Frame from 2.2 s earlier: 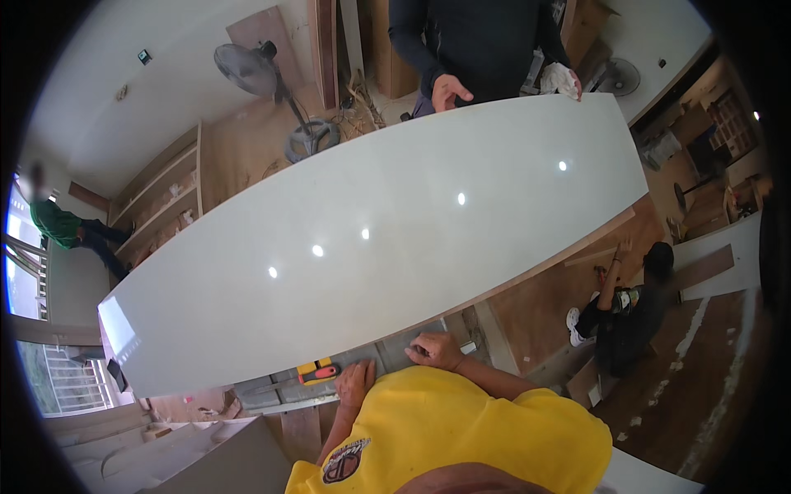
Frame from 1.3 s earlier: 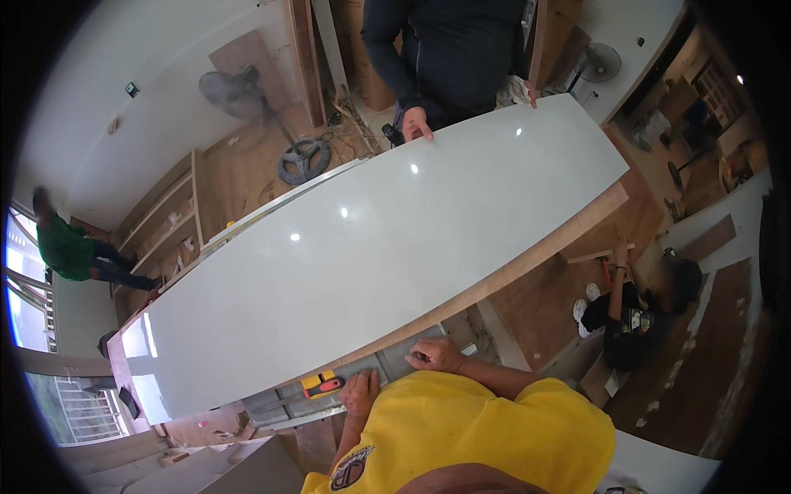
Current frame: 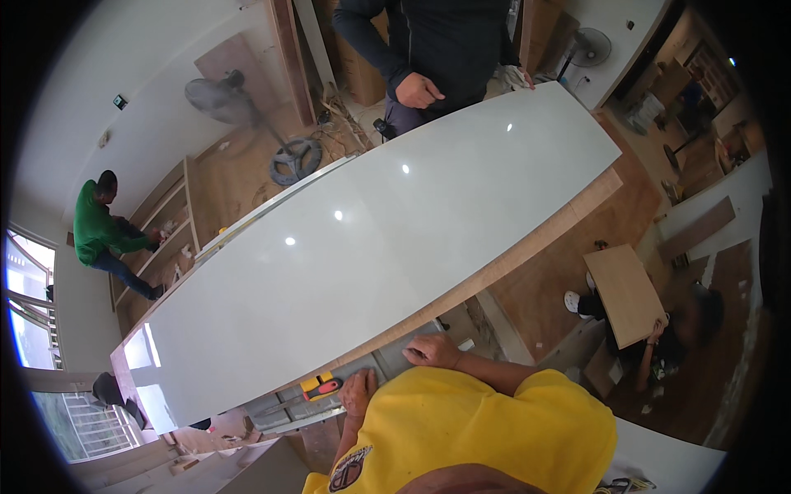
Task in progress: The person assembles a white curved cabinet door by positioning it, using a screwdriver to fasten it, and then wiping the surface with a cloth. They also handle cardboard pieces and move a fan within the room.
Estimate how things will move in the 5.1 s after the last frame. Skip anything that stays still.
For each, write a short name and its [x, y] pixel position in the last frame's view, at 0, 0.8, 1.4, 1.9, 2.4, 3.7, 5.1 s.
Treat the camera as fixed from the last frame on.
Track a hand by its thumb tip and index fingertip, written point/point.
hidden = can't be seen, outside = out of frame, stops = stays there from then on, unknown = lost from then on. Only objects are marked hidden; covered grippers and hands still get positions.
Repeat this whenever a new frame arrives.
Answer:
long white cabinet door: [383, 245] [383, 245] [383, 245] [383, 245] [383, 245] [383, 245] [181, 326]
left hand: [372, 372]/[367, 376] [383, 370]/[377, 371] [370, 454]/[366, 452] [371, 489]/[369, 487] [307, 473]/[305, 470] [177, 435]/[185, 430] [152, 422]/[168, 423]
right hand: [406, 352]/[414, 351] [418, 345]/[423, 346] [339, 409]/[338, 404] [324, 389]/[328, 380] [320, 397]/[329, 395] [199, 405]/[201, 395] [135, 329]/[149, 317]

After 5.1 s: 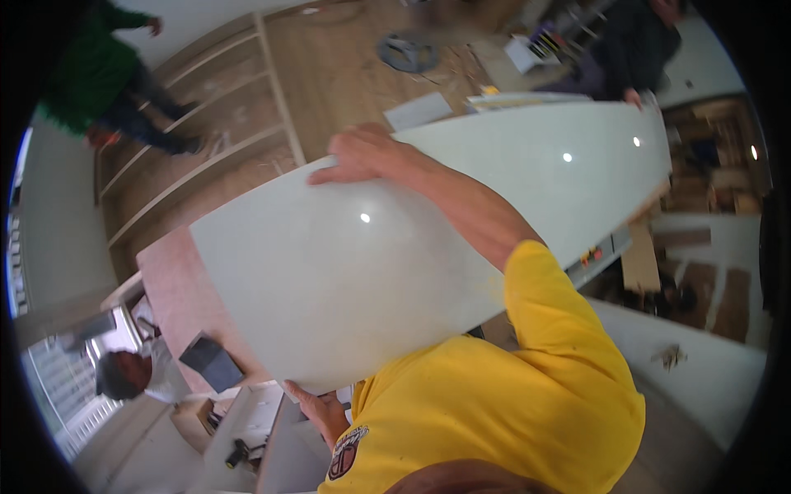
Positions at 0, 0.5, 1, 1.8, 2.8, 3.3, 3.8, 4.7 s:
long white cabinet door: [519, 179] [560, 202] [519, 226] [441, 90] [447, 121] [542, 215] [522, 191] [488, 184]
left hand: [286, 383]/[298, 373] [303, 377]/[282, 381] [267, 334]/[275, 312] [276, 328]/[271, 312] [314, 414]/[310, 381] [355, 341]/[368, 298] [352, 299]/[364, 280] [387, 399]/[396, 384]
right hand: [311, 189]/[345, 168] [351, 284]/[413, 221] [485, 345]/[556, 264] [530, 183]/[558, 107] [535, 299]/[527, 287] [517, 362]/[494, 364] [475, 341]/[449, 340] [464, 321]/[419, 312]

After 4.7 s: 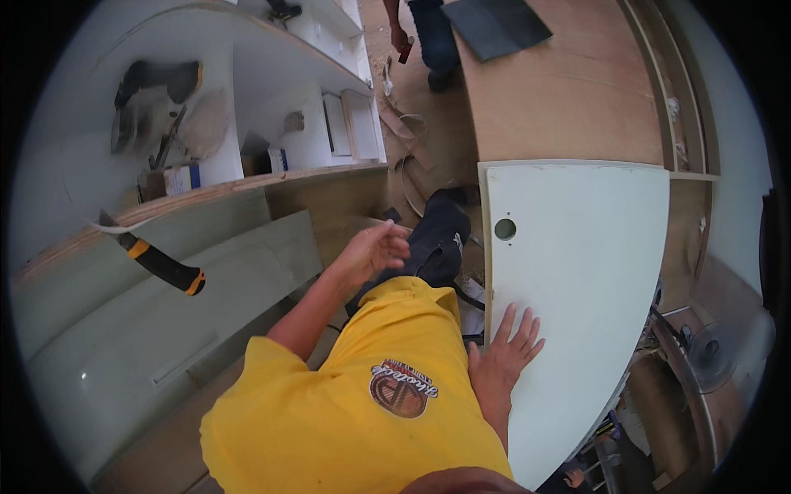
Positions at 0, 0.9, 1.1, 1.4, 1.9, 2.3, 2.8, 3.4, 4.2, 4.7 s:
long white cabinet door: [569, 377] outside stops
left hand: [385, 222]/[403, 237] [392, 248]/[391, 250] [390, 253]/[389, 255] [390, 249]/[389, 249] [350, 277]/[351, 273] [328, 308]/[327, 302] [302, 314]/[304, 309] [277, 316]/[279, 313] [313, 325]/[314, 314] [232, 348]/[232, 333]
right hand: [477, 343]/[518, 309] [489, 327]/[529, 310] [487, 328]/[527, 311] [478, 318]/[522, 299] [485, 288]/[530, 272] [480, 279]/[525, 259] [506, 297]/[552, 289] [502, 320]/[552, 316] [493, 314]/[539, 309] [470, 307]/[509, 297]

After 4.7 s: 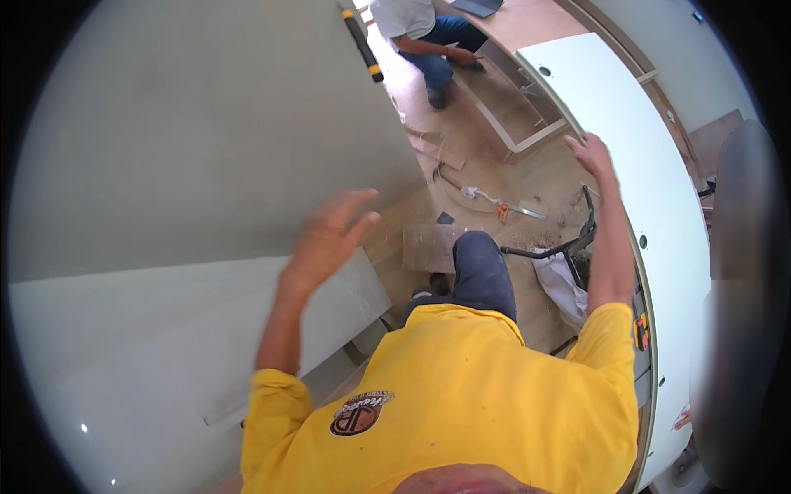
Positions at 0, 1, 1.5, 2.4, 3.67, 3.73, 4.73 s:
scraper with black and orange handle: [360, 41] [340, 35] [346, 33] [349, 44] [342, 34] [344, 34] [343, 26]
left hand: [374, 216]/[373, 194] [325, 0]/outside [326, 8]/[327, 6] [328, 17]/[338, 13] [326, 24]/[332, 19] [331, 24]/[337, 17] [334, 23]/[346, 18]
right hand: [562, 141]/[578, 130] [332, 54]/[349, 50] [338, 56]/[353, 55] [346, 66]/[361, 65] [347, 64]/[351, 57] [349, 65]/[354, 59] [348, 60]/[353, 49]

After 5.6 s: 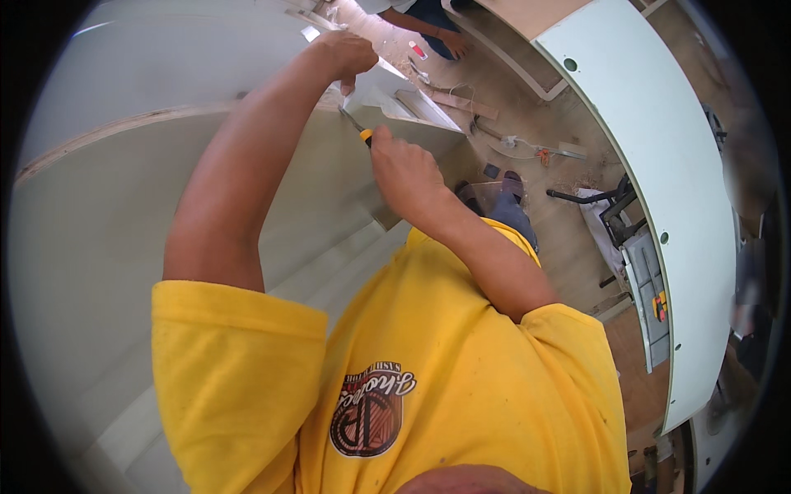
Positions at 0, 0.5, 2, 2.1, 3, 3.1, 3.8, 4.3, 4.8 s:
white edge banding strip: [310, 35] [311, 28] [299, 34] [299, 29] [312, 28] [312, 32] [298, 25] [308, 21] [313, 30]

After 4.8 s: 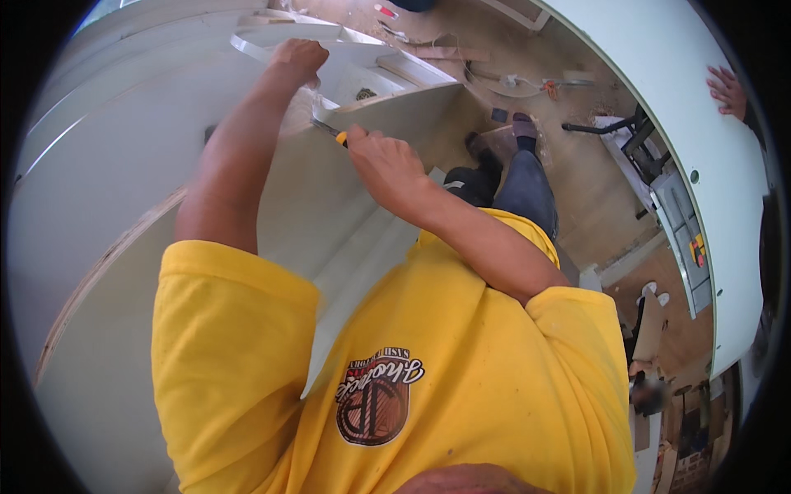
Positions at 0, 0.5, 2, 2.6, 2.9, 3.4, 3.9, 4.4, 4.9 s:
scraper with black and orange handle: [345, 140] [340, 132] [341, 123] [340, 119] [340, 121] [359, 131] [352, 128] [360, 126] [366, 113]
white edge banding strip: [245, 46] [237, 47] [244, 30] [348, 43] [343, 44] [331, 61] [344, 58] [369, 58] [355, 43]
left hand: [308, 82]/[309, 68] [306, 74]/[307, 60] [300, 60]/[302, 53] [317, 105]/[327, 98] [314, 98]/[317, 97] [326, 97]/[326, 97] [326, 95]/[329, 92] [331, 88]/[335, 87] [329, 77]/[330, 77]
right hand: [367, 155]/[364, 143] [362, 147]/[361, 137] [359, 138]/[359, 125] [360, 132]/[358, 123] [359, 142]/[359, 122] [380, 144]/[377, 134] [373, 141]/[372, 131] [378, 139]/[377, 130] [384, 129]/[384, 120]

